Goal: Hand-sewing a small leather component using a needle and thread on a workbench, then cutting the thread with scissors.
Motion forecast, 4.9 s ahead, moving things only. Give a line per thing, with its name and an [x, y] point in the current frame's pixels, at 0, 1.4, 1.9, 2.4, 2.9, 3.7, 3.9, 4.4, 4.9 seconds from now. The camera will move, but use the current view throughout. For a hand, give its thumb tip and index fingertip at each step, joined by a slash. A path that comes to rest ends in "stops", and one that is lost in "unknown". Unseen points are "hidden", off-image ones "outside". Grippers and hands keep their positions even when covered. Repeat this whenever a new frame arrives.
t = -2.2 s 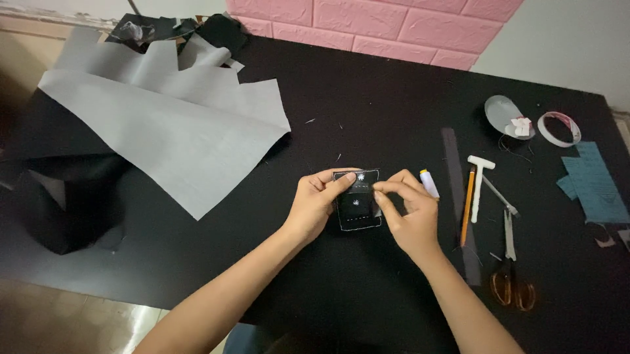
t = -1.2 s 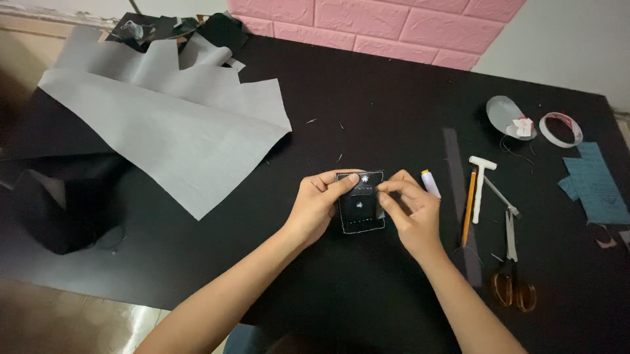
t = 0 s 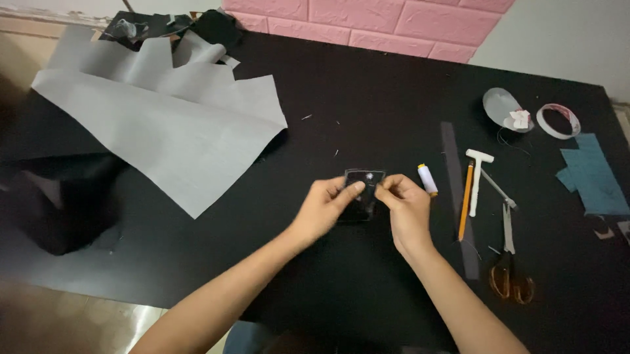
small black stitched leather piece: [362, 196] [345, 162] [348, 167] [341, 162] [311, 145] [339, 165] [345, 170] [363, 154] [357, 146]
sewing needle with white thread: hidden [384, 176] [377, 178] [398, 169] [447, 160] [393, 174] [363, 192] [373, 178] [367, 178]
left hand: [359, 184]/[362, 194] [346, 162]/[340, 162] [350, 163]/[343, 168] [343, 156]/[336, 165] [309, 139]/[306, 144] [335, 158]/[321, 138] [344, 167]/[324, 148] [354, 175]/[356, 173] [354, 181]/[353, 173]
right hand: [374, 187]/[381, 188] [391, 172]/[392, 185] [374, 181]/[380, 171] [401, 168]/[398, 169] [467, 145]/[460, 141] [400, 174]/[397, 168] [367, 192]/[362, 196] [381, 179]/[375, 178] [375, 181]/[369, 178]

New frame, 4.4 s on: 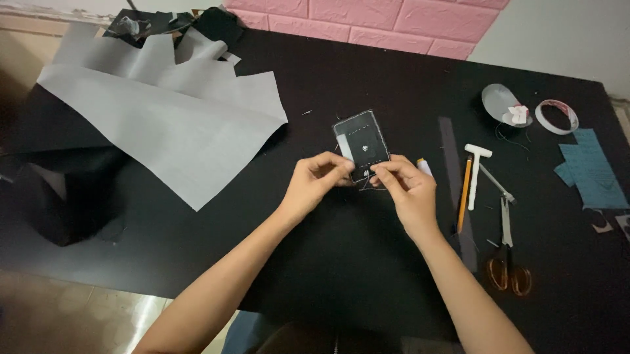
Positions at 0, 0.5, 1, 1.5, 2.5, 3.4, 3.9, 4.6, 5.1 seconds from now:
small black stitched leather piece: [361, 147] [355, 138] [352, 141] [352, 142] [350, 144] [345, 165] [347, 164] [342, 156] [349, 161]
left hand: [352, 167]/[355, 166] [353, 173]/[352, 165] [356, 173]/[353, 167] [355, 175]/[353, 169] [360, 177]/[361, 172] [355, 186]/[355, 177] [357, 189]/[355, 180] [352, 178]/[351, 172] [356, 184]/[353, 180]
right hand: [379, 171]/[373, 170] [373, 172]/[367, 169] [368, 177]/[363, 174] [366, 177]/[361, 174] [367, 176]/[365, 177] [369, 177]/[371, 182] [368, 176]/[368, 180] [369, 173]/[375, 174] [374, 178]/[372, 183]

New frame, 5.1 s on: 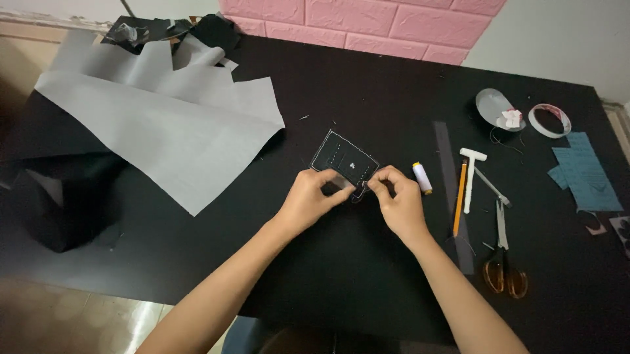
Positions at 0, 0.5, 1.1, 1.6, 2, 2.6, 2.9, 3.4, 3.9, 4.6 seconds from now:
small black stitched leather piece: [345, 165] [343, 160] [336, 156] [332, 156] [312, 146] [333, 159] [334, 160] [339, 156] [361, 186] [357, 183]
sewing needle with white thread: [365, 184] [358, 182] [361, 178] [364, 180] [487, 143] [354, 185] [357, 182] [373, 179] [371, 174] [365, 175]
left hand: [353, 189]/[350, 185] [341, 179]/[345, 182] [343, 180]/[342, 176] [343, 178]/[341, 174] [323, 171]/[321, 164] [345, 181]/[343, 172] [345, 180]/[344, 171] [328, 168]/[334, 165] [341, 164]/[338, 179] [343, 161]/[326, 184]
right hand: [371, 182]/[369, 187] [364, 183]/[359, 186] [367, 180]/[362, 180] [369, 181]/[365, 181] [489, 145]/[480, 149] [359, 186]/[355, 184] [361, 185]/[356, 184] [379, 174]/[374, 178] [375, 174]/[371, 177] [369, 177]/[363, 179]

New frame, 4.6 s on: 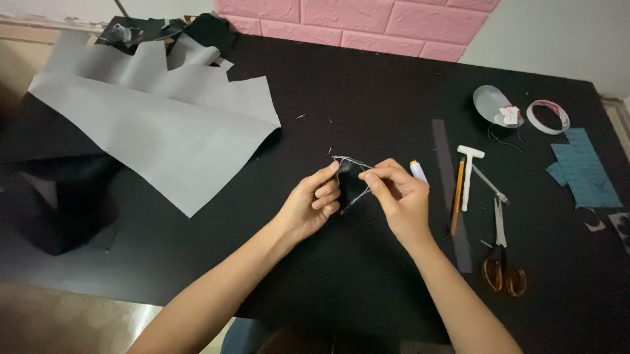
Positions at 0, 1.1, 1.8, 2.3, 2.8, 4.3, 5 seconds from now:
small black stitched leather piece: [352, 183] [318, 151] [335, 155] [334, 155] [338, 153] [338, 162] [345, 165]
sewing needle with white thread: [360, 174] [495, 140] [356, 181] [354, 180] [359, 178] [365, 181] [362, 185]
left hand: [338, 160]/[321, 184] [322, 154]/[310, 182] [342, 170]/[338, 186] [341, 169]/[339, 184] [341, 176]/[346, 182] [358, 186]/[353, 182] [352, 191]/[344, 191]
right hand: [365, 177]/[359, 179] [490, 144]/[485, 141] [359, 184]/[353, 184] [362, 182]/[353, 179] [364, 181]/[359, 180] [376, 178]/[368, 184] [369, 181]/[363, 189]

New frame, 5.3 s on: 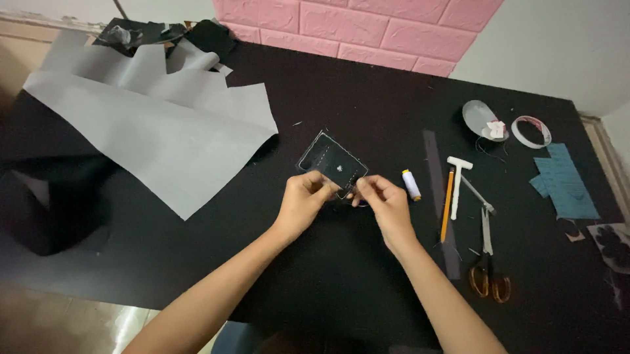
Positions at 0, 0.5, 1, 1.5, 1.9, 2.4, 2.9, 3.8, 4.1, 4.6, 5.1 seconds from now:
small black stitched leather piece: [334, 165] [340, 162] [349, 165] [356, 170] [361, 170] [379, 158] [344, 198] [327, 201] [321, 198] [305, 167] [313, 181]
sewing needle with white thread: [351, 191] [325, 173] [267, 133] [230, 121] [216, 119] [347, 221] [325, 157] [353, 186] [359, 182] [398, 172] [451, 154]
left hand: [337, 186]/[336, 189] [328, 166]/[327, 175] [262, 126]/[272, 137] [224, 119]/[231, 121] [219, 116]/[218, 119] [352, 241]/[360, 235] [331, 159]/[339, 166] [335, 176]/[335, 170] [327, 171]/[328, 164] [303, 155]/[296, 142] [310, 155]/[309, 150]
right hand: [358, 180]/[352, 185] [357, 178]/[356, 190] [361, 172]/[363, 184] [367, 176]/[374, 187] [370, 177]/[378, 187] [403, 156]/[407, 155] [368, 178]/[369, 177] [361, 179]/[357, 187] [367, 176]/[363, 182] [407, 176]/[403, 178] [455, 149]/[461, 157]

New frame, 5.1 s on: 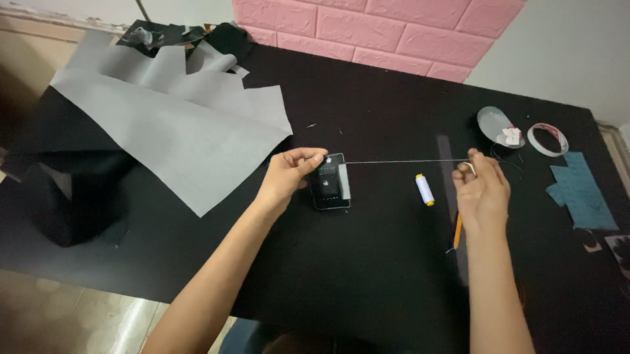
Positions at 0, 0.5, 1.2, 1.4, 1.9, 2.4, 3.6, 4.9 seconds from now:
small black stitched leather piece: [330, 182] [338, 181] [344, 179] [357, 193] [360, 193] [365, 201] [359, 202] [362, 207]
sewing needle with white thread: [470, 159] [443, 165] [412, 170] [380, 183] [375, 188] [374, 188] [371, 190] [373, 194]
left hand: [328, 156]/[326, 151] [331, 159]/[333, 155] [338, 160]/[339, 151] [352, 167]/[354, 160] [348, 169]/[353, 162] [357, 175]/[362, 168] [356, 180]/[359, 173] [360, 188]/[361, 180]
right hand: [474, 154]/[480, 162] [462, 161]/[461, 154] [413, 170]/[414, 169] [384, 189]/[381, 183] [381, 190]/[376, 189] [377, 195]/[372, 191] [370, 195]/[368, 196] [375, 197]/[373, 200]

